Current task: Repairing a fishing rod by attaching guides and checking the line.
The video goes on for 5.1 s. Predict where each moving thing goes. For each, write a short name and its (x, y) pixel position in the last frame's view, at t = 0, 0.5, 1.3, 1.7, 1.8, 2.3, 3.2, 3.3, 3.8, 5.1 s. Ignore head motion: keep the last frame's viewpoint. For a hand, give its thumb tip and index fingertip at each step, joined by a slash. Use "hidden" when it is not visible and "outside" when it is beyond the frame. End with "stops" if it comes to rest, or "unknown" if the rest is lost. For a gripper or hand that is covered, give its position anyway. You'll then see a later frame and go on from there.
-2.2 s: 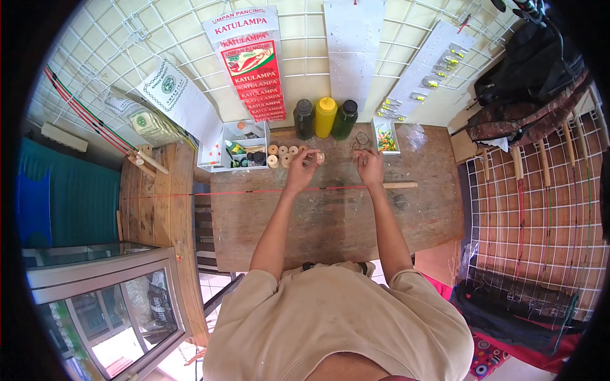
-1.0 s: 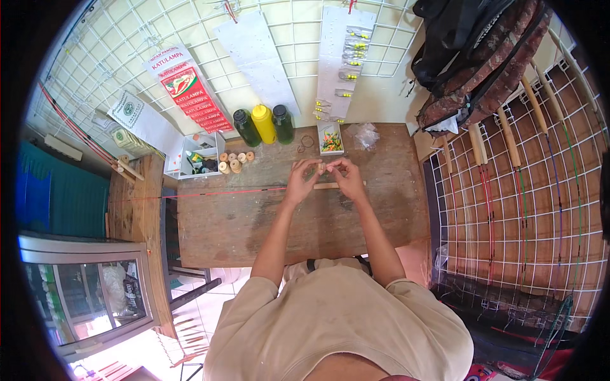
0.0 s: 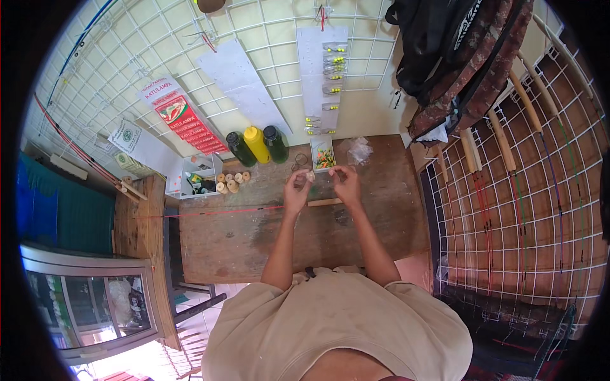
small wooden spool of fishing line: (310, 176) (312, 183) (295, 175) (313, 176) (313, 177) (303, 177) (323, 187) stops
left hand: (310, 180)/(306, 171) (311, 186)/(309, 178) (295, 179)/(291, 169) (313, 181)/(311, 169) (313, 182)/(311, 170) (305, 182)/(300, 172) (320, 192)/(320, 182) (322, 195)/(322, 183) (318, 170)/(316, 157) (296, 179)/(293, 176)
right hand: (332, 171)/(333, 170) (340, 165)/(339, 164) (352, 169)/(359, 157) (319, 178)/(317, 166) (322, 177)/(321, 170) (350, 167)/(346, 164) (372, 157)/(369, 156) (370, 158)/(368, 157) (360, 158)/(358, 158) (368, 161)/(366, 158)

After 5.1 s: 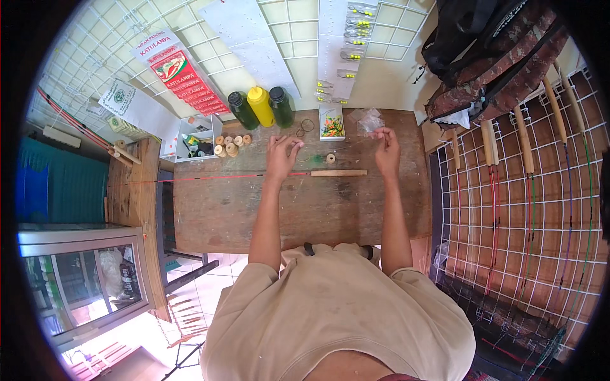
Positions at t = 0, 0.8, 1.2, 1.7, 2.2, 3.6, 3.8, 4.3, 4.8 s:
left hand: (300, 146)/(298, 143) (310, 153)/(309, 150) (300, 157)/(300, 154) (250, 159)/(248, 154) (187, 162)/(186, 158) (182, 155)/(181, 148) (182, 155)/(181, 148) (181, 156)/(178, 149) (192, 161)/(190, 155)
right hand: (380, 134)/(378, 131) (325, 154)/(324, 145) (313, 156)/(312, 149) (279, 154)/(278, 149) (205, 161)/(203, 155) (193, 148)/(196, 145) (193, 148)/(197, 145) (189, 150)/(188, 145) (198, 159)/(199, 152)

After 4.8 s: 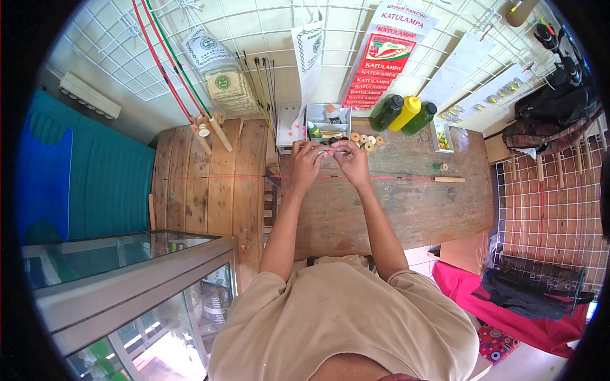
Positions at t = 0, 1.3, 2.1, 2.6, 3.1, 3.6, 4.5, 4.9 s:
left hand: (323, 155)/(325, 148) (394, 168)/(395, 164) (387, 172)/(387, 167) (404, 170)/(403, 162) (397, 173)/(396, 167) (388, 173)/(385, 168) (410, 172)/(408, 160) (403, 164)/(400, 154)
right hand: (331, 153)/(334, 146) (405, 167)/(405, 163) (410, 169)/(409, 166) (424, 168)/(424, 162) (415, 176)/(413, 172) (404, 175)/(402, 171) (429, 171)/(430, 160) (432, 170)/(430, 162)

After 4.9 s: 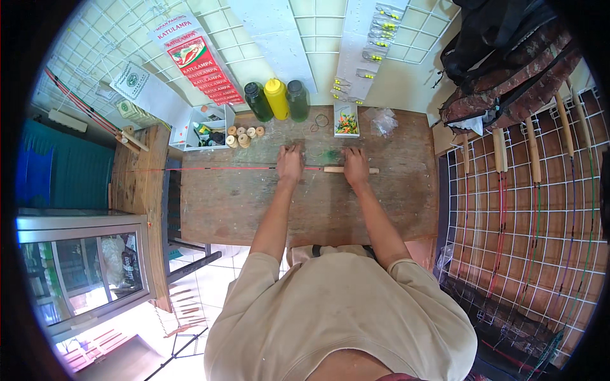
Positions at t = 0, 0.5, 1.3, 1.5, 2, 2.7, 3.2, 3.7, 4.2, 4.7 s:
small wooden spool of fishing line: hidden hidden hidden (357, 159) (358, 161) (346, 155) (353, 159) (346, 151) (355, 151) (359, 148)
left hand: (301, 155)/(298, 143) (307, 145)/(308, 141) (314, 149)/(314, 141) (335, 158)/(338, 146) (329, 148)/(329, 146) (340, 160)/(343, 145) (315, 146)/(317, 144) (338, 159)/(340, 148) (312, 142)/(315, 140) (303, 143)/(299, 133)
right hand: (347, 161)/(343, 151) (334, 150)/(336, 140) (351, 159)/(355, 147) (353, 160)/(356, 146) (353, 164)/(354, 145) (347, 160)/(353, 139) (351, 159)/(352, 144) (346, 151)/(345, 141) (353, 150)/(353, 140) (354, 151)/(353, 142)

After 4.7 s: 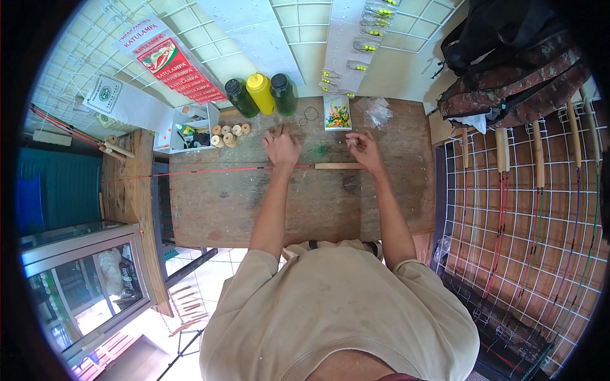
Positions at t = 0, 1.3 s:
left hand: (293, 138)/(289, 128) (303, 134)/(303, 132)

